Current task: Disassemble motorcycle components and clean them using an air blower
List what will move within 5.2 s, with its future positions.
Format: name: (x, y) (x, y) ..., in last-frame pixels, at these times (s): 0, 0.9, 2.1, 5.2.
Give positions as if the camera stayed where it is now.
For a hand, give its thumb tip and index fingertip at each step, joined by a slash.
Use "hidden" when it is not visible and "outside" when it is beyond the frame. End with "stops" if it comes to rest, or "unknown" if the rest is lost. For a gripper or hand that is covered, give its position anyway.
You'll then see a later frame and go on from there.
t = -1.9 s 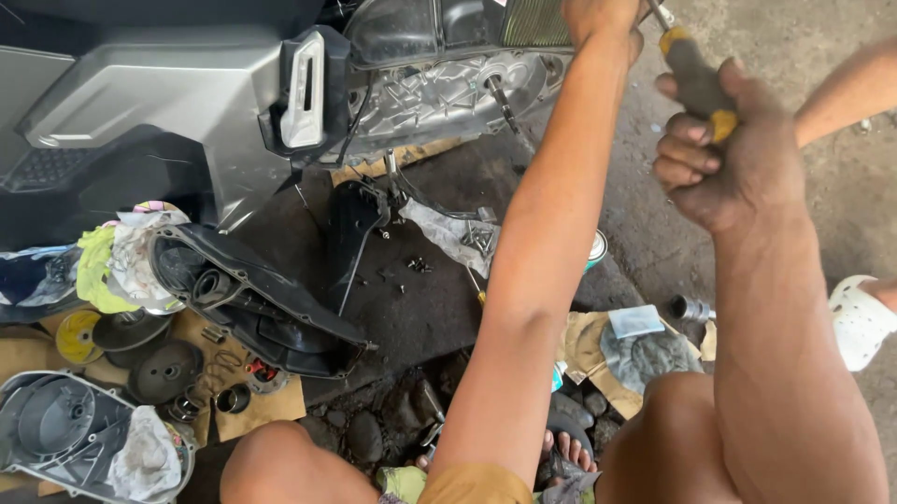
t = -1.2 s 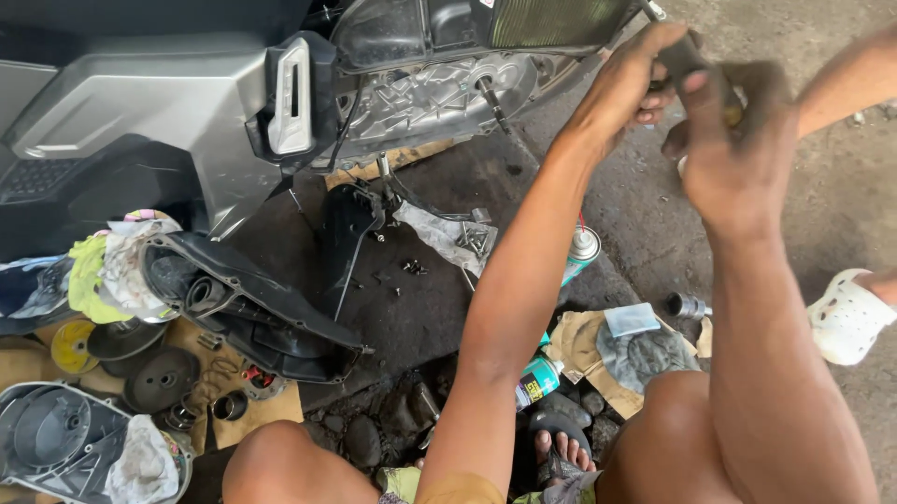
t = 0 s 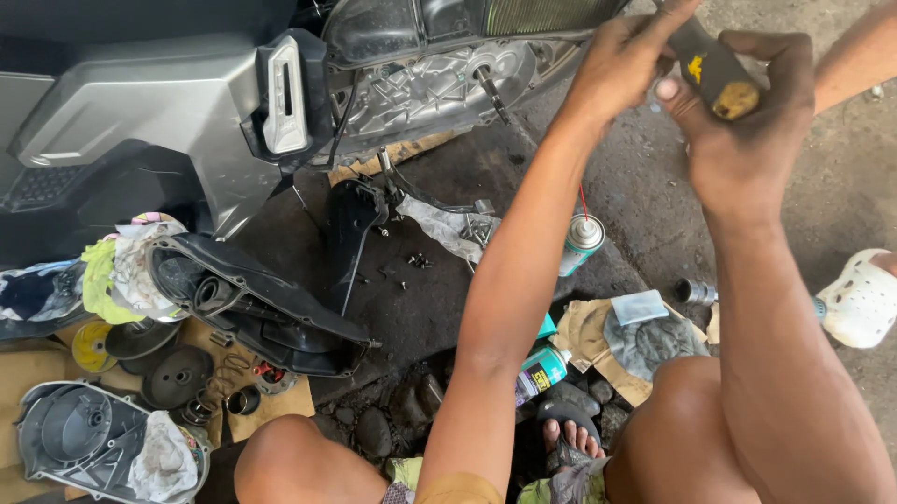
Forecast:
long screwdriver with black and yellow handle: (697, 53) (698, 55) (700, 60) (732, 27)
left hand: outside/(670, 53) (675, 8)/(668, 23) (682, 13)/(673, 22) unknown
right hand: (682, 78)/(732, 52) (685, 83)/(723, 49) (673, 91)/(728, 50) (744, 52)/(755, 53)

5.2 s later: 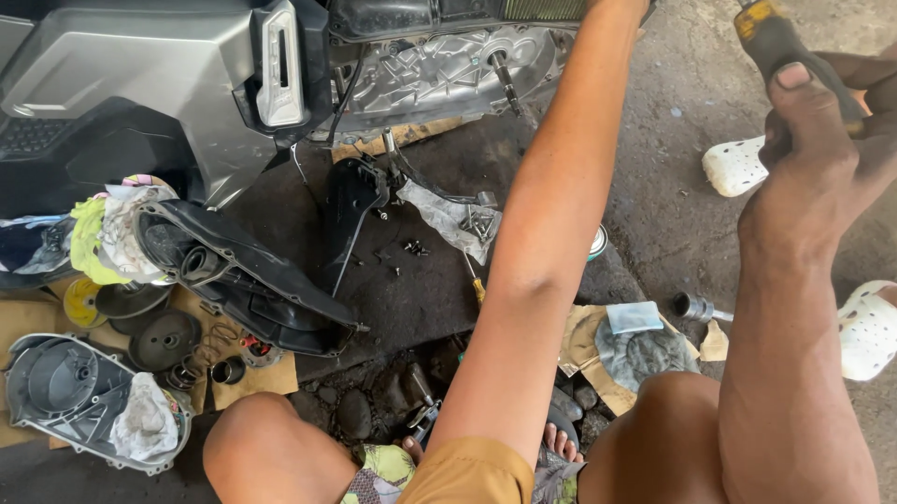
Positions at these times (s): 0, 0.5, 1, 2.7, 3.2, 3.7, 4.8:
long screwdriver with black and yellow handle: (778, 49) (752, 49) (857, 93) hidden hidden hidden (332, 310)
air filter in black plastic frame: (505, 13) (505, 13) (505, 13) (505, 13) (505, 13) (505, 13) (485, 5)
right hand: (788, 78)/(799, 79) (756, 64)/(775, 75) (885, 89)/(881, 100) unknown

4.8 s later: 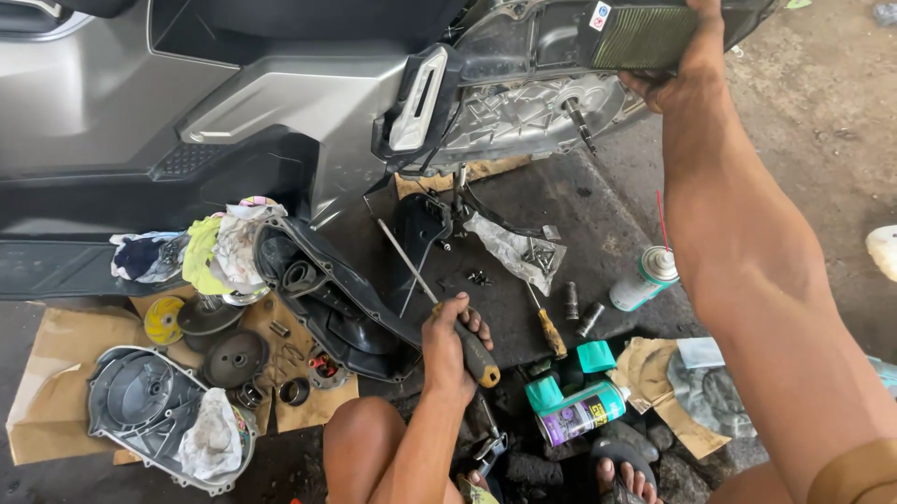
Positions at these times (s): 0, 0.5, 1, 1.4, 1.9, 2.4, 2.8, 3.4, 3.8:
long screwdriver with black and yellow handle: (440, 308) (437, 324) (444, 344) (459, 334) (499, 317) (483, 247) (472, 270) (311, 290) (367, 287)
air filter in black plastic frame: (624, 38) (706, 55) (796, 73) outside (757, 178) (647, 207) (475, 300) (382, 311) (413, 334)
left hand: (466, 302)/(463, 321) (464, 310)/(461, 336) (474, 330)/(471, 356) (485, 330)/(479, 349) (517, 323)/(516, 339) (497, 289)/(503, 282) (512, 293)/(464, 273) (345, 311)/(331, 315) (382, 318)/(376, 331)

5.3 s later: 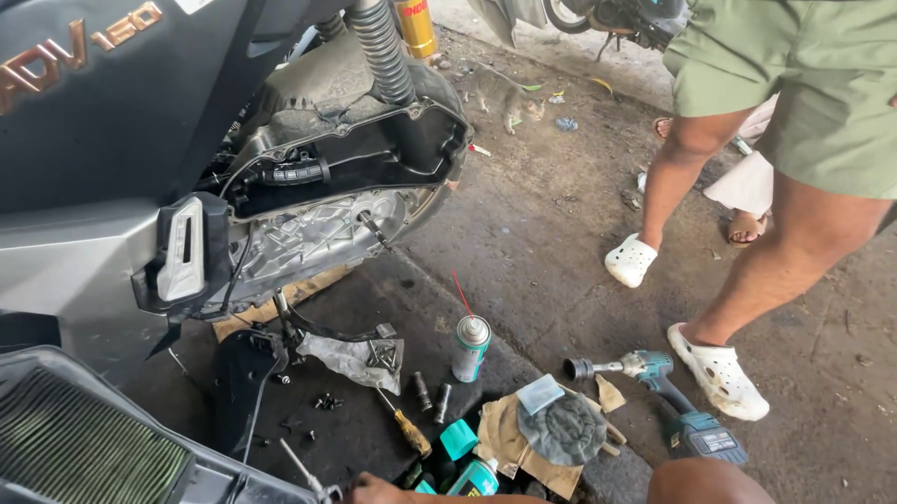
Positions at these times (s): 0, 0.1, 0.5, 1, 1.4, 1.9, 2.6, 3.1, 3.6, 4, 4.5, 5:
long screwdriver with black and yellow handle: hidden hidden outside outside outside (157, 472) (194, 475) (202, 463) (198, 467) (191, 466) (231, 447) (263, 403)
air filter in black plastic frame: hidden hidden (36, 472) (78, 452) (9, 456) (220, 472) (243, 489) (238, 500) (232, 503) outside (254, 482) (271, 458)
metal air blow gun: hidden (325, 475) (328, 427) (324, 383) (351, 353) (355, 344) (391, 294) (363, 286) (365, 273) (317, 286) (343, 220) (351, 209)
red coiled air hose: hidden hidden outside outside outside outside outside outside outside outside outside (232, 441)

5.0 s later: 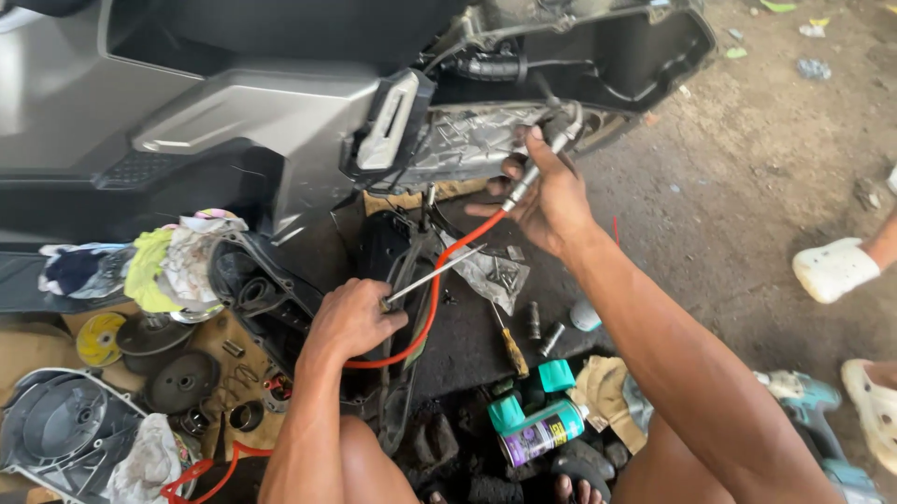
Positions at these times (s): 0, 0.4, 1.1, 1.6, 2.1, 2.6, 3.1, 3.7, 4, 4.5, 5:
long screwdriver with black and yellow handle: (409, 288) (425, 297) (423, 295) (425, 297) (424, 302) stops
air filter in black plastic frame: (406, 336) (422, 335) (418, 338) (417, 343) (413, 349) (421, 344) stops
metal air blow gun: (558, 126) (550, 134) (538, 125) (518, 131) (518, 136) (555, 134) (634, 144) (644, 139) (666, 135) (657, 133) (635, 126)
red coiled air hose: (426, 329) (446, 334) (442, 333) (441, 338) (441, 344) (446, 341) (468, 342) (468, 341) (474, 338) (482, 331) (476, 327)
left hand: (406, 318)/(384, 321) (423, 322)/(400, 324) (420, 319)/(399, 323) (419, 324)/(395, 326) (417, 329)/(394, 330) stops
right hand: (527, 130)/(511, 133) (529, 134)/(514, 187) (518, 138)/(497, 158) (501, 148)/(487, 175) (497, 143)/(494, 194) (537, 146)/(524, 167) (620, 143)/(599, 165) (628, 137)/(609, 158) (650, 128)/(627, 144) (637, 133)/(617, 148) (616, 124)/(596, 160)

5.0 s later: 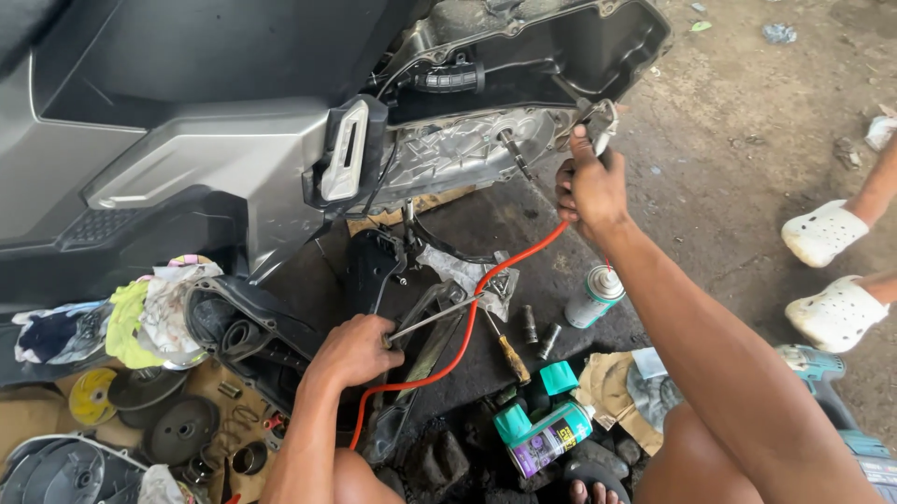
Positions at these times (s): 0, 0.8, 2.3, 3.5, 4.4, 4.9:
air filter in black plastic frame: (418, 364) (417, 364) (416, 368) (410, 376) (416, 381) (410, 385)
metal air blow gun: (598, 123) (583, 129) (560, 124) (528, 127) (522, 158) (514, 135)
red coiled air hose: (464, 346) (461, 351) (454, 350) (444, 354) (465, 334) (444, 359)
right hand: (578, 124)/(563, 162) (568, 131)/(547, 165) (543, 132)/(522, 151) (506, 140)/(522, 172) (506, 154)/(500, 180) (496, 147)/(495, 179)

